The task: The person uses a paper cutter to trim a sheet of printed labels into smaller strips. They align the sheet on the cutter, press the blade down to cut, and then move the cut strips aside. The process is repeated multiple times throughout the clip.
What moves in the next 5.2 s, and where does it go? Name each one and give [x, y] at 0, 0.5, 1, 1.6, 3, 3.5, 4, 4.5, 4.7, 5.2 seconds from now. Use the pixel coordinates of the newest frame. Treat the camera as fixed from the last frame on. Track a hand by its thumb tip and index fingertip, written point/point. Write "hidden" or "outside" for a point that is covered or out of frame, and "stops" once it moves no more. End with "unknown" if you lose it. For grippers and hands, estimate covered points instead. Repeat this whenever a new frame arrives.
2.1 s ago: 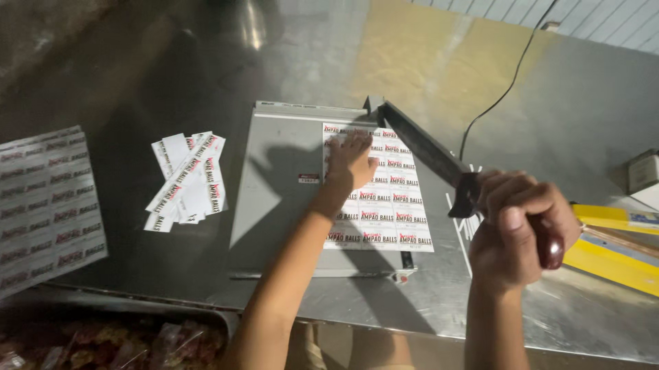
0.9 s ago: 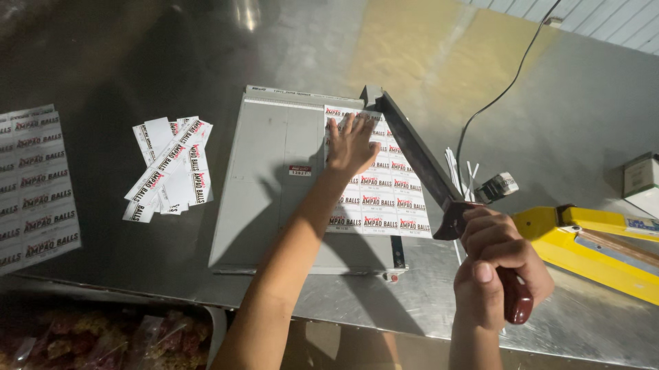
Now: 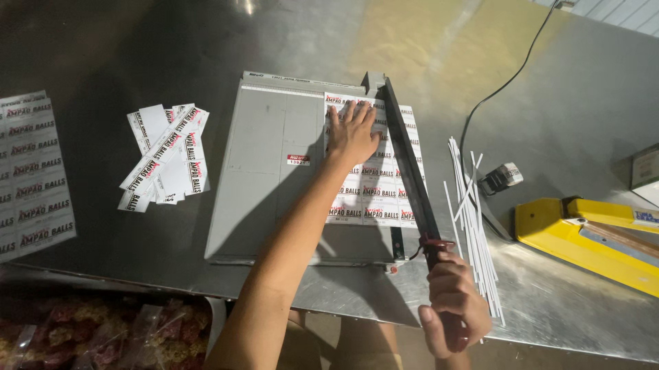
paper cutter blade arm with red handle: [420, 203] [411, 205] [405, 205] [400, 208] [448, 176] [450, 183] [439, 194] [413, 204] [409, 205] [401, 208]
printed label sheet: [373, 160] [370, 160] [369, 159] [365, 160] [391, 163] [394, 163] [392, 164] [385, 164] [383, 165] [379, 167]
left hand: [377, 134]/[371, 107] [372, 133]/[366, 106] [372, 133]/[364, 106] [372, 133]/[363, 107] [381, 130]/[366, 103] [384, 130]/[371, 102] [371, 130]/[367, 105] [367, 135]/[359, 109] stops
right hand: [422, 305]/[432, 301] [407, 308]/[419, 304] [399, 309]/[410, 306] [391, 308]/[405, 311] [488, 259]/[499, 257] [481, 268]/[490, 265] [459, 283]/[467, 282] [415, 296]/[426, 295] [409, 298]/[420, 297] [397, 305]/[409, 306]

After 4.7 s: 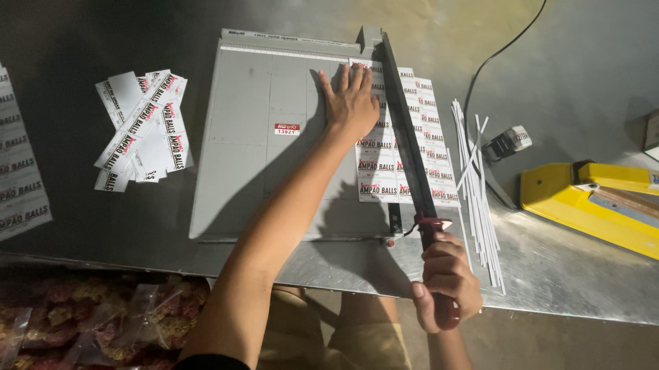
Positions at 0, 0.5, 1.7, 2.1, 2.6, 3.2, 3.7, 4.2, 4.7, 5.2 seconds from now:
paper cutter blade arm with red handle: [419, 180] [410, 183] [402, 182] [455, 151] [488, 156] [490, 166] [478, 166] [467, 167] [461, 165] [459, 164]
printed label sheet: [393, 133] [389, 134] [383, 132] [399, 127] [405, 130] [308, 102] [342, 92] [337, 93] [333, 94] [332, 94]
left hand: [374, 99]/[366, 69] [374, 97]/[366, 70] [373, 94]/[365, 69] [390, 97]/[372, 61] [412, 180]/[419, 160] [353, 114]/[351, 81] [392, 98]/[387, 63] [391, 103]/[382, 63] [392, 119]/[378, 66] [391, 121]/[377, 68]
right hand: [415, 282]/[427, 280] [402, 286]/[414, 287] [391, 286]/[404, 293] [468, 257]/[489, 257] [511, 232]/[535, 248] [531, 248]/[542, 253] [500, 259]/[518, 259] [483, 259]/[500, 260] [481, 256]/[496, 258] [481, 252]/[496, 253]

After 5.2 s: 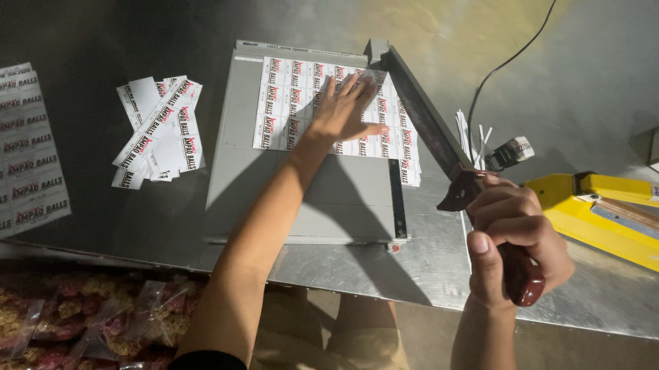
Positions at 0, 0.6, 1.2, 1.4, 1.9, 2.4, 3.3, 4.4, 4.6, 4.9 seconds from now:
paper cutter blade arm with red handle: [451, 156] [445, 165] [420, 186] [420, 188] [418, 189] [414, 189] [465, 155] [454, 163] [451, 168] [447, 170]
printed label sheet: [332, 107] [332, 109] [327, 111] [327, 112] [326, 112] [321, 113] [337, 114] [346, 115] stops
left hand: [387, 131]/[373, 83] [387, 132]/[371, 83] [383, 134]/[367, 86] [377, 134]/[368, 86] [376, 135]/[367, 88] [374, 136]/[366, 90] [374, 129]/[357, 81] [385, 133]/[370, 82] stops
right hand: [472, 232]/[486, 235] [466, 247]/[476, 252] [419, 278]/[433, 284] [415, 281]/[430, 287] [413, 287]/[428, 289] [411, 289]/[427, 289] [500, 231]/[513, 233] [479, 247]/[489, 252] [472, 251]/[481, 255] [463, 255]/[475, 260]

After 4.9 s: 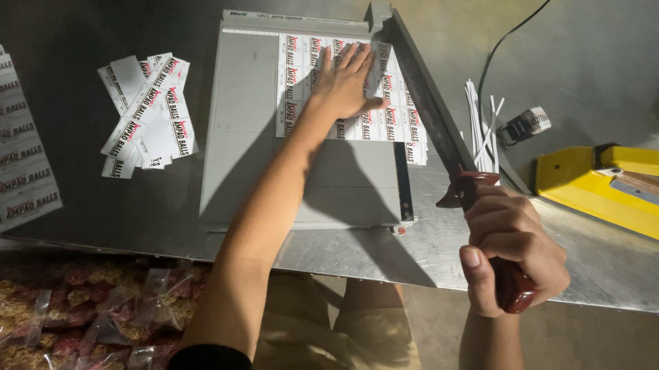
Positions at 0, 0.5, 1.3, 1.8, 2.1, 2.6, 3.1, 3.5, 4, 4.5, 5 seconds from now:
paper cutter blade arm with red handle: [451, 149] [434, 161] [421, 169] [424, 170] [469, 138] [458, 143] [447, 156] [433, 165] [422, 169] [483, 139] [466, 141]
printed label sheet: [344, 88] [343, 92] [333, 94] [333, 93] [352, 99] [360, 91] [358, 92] [355, 94] [349, 94] [366, 98] [373, 93]
left hand: [390, 106]/[370, 52] [379, 107]/[367, 54] [376, 112]/[363, 58] [376, 109]/[360, 53] [378, 121]/[358, 56] [391, 116]/[368, 50] [390, 118]/[368, 52] [378, 117]/[365, 55] [382, 119]/[363, 57] [381, 126]/[363, 57] [393, 127]/[369, 55]
right hand: [466, 244]/[480, 248] [437, 260]/[452, 264] [420, 268]/[434, 274] [433, 260]/[441, 267] [505, 220]/[510, 219] [484, 238]/[489, 239] [457, 254]/[462, 254] [434, 262]/[445, 265] [418, 267]/[429, 274] [518, 225]/[519, 226] [495, 230]/[499, 227]

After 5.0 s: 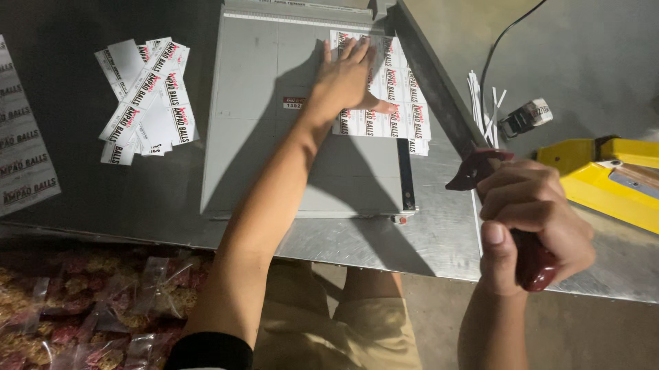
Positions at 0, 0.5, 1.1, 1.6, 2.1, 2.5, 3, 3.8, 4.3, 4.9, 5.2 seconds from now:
paper cutter blade arm with red handle: [461, 128] [456, 137] [439, 149] [423, 161] [444, 146] [481, 118] [471, 127] [454, 141] [441, 154] [427, 163] [422, 163]
left hand: [390, 119]/[368, 45] [389, 119]/[366, 46] [386, 120]/[365, 48] [377, 120]/[363, 52] [381, 115]/[366, 43] [367, 120]/[355, 46] [380, 122]/[365, 47] stops
right hand: [488, 218]/[492, 216] [471, 229]/[477, 229] [443, 248]/[452, 250] [421, 258]/[431, 261] [460, 240]/[461, 245] [522, 199]/[527, 200] [504, 216]/[507, 214] [469, 240]/[474, 241] [443, 258]/[454, 256] [422, 259]/[435, 264] [421, 260]/[429, 264]

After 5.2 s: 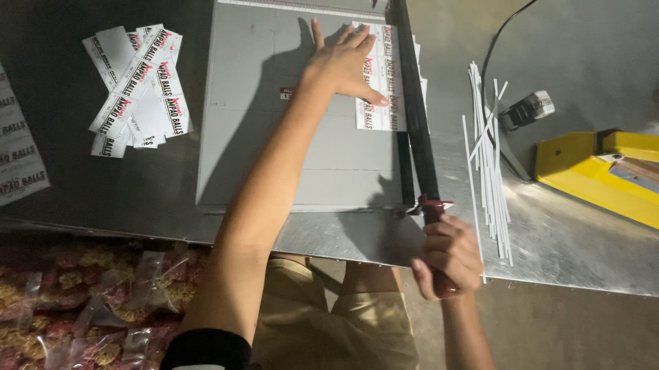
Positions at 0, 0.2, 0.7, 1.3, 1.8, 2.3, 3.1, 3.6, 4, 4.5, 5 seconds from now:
paper cutter blade arm with red handle: [422, 154] [464, 138] [473, 124] [466, 132] [452, 141] [434, 151] [413, 144] stops
printed label sheet: [377, 77] [389, 80] [403, 80] [400, 79] [396, 80] [391, 81] [288, 70] [163, 73] [163, 73] [163, 73] hidden
printed label sheet: [14, 139] [14, 139] [14, 139] [14, 139] [14, 139] [14, 139] [14, 139] [14, 139] outside outside outside
left hand: [379, 110]/[369, 35] [370, 107]/[368, 37] [396, 110]/[390, 36] [391, 108]/[384, 41] [387, 110]/[382, 42] [381, 111]/[381, 42] [277, 101]/[267, 28] outside outside outside outside
right hand: [418, 253]/[426, 257] [483, 244]/[484, 239] [498, 233]/[498, 223] [474, 245]/[483, 236] [454, 250]/[463, 243] [425, 257]/[439, 255] [412, 255]/[428, 254] [419, 232]/[433, 235] [415, 227]/[429, 231] [414, 227]/[427, 228] [410, 247]/[422, 248]

